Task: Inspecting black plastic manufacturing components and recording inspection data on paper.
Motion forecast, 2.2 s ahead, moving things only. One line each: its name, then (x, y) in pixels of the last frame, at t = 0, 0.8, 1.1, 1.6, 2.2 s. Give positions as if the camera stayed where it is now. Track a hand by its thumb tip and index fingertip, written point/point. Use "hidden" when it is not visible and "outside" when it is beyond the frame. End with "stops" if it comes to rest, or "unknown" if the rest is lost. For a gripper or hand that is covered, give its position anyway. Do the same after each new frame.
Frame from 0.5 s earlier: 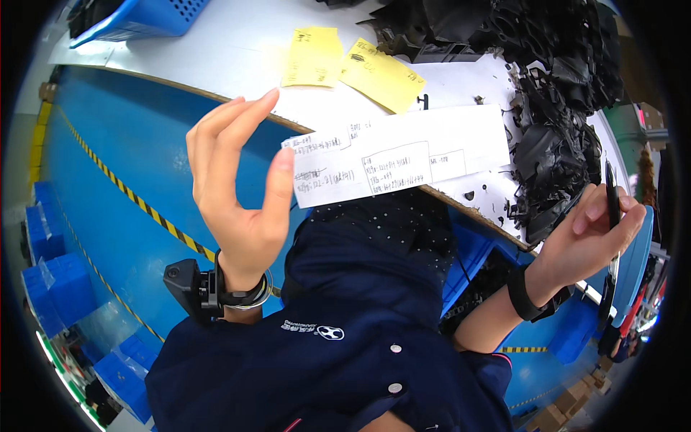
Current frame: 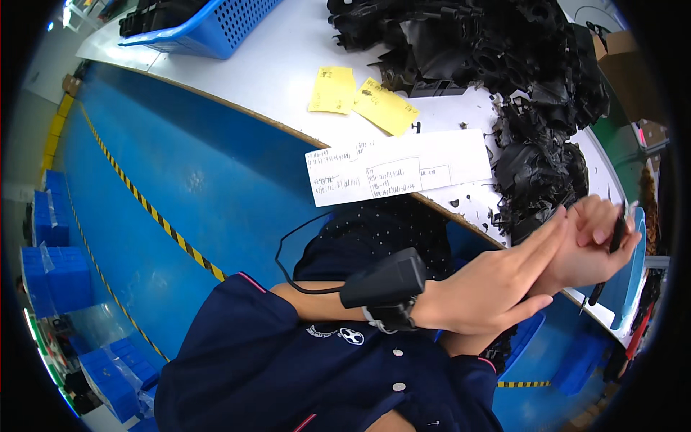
black and silver pen: (612, 246) (541, 265) (445, 310) (444, 297) (468, 302)
small yellow paper note: (333, 90) (335, 88) (368, 111) (390, 116) (379, 111)
left hand: (544, 303)/(562, 218) (311, 107)/(318, 90) (333, 104)/(355, 93) (367, 133)/(377, 107) (372, 109)/(363, 76)
right hand: (638, 234)/(622, 231) (535, 250)/(523, 228) (422, 295)/(429, 288) (436, 269)/(454, 262) (472, 266)/(479, 268)

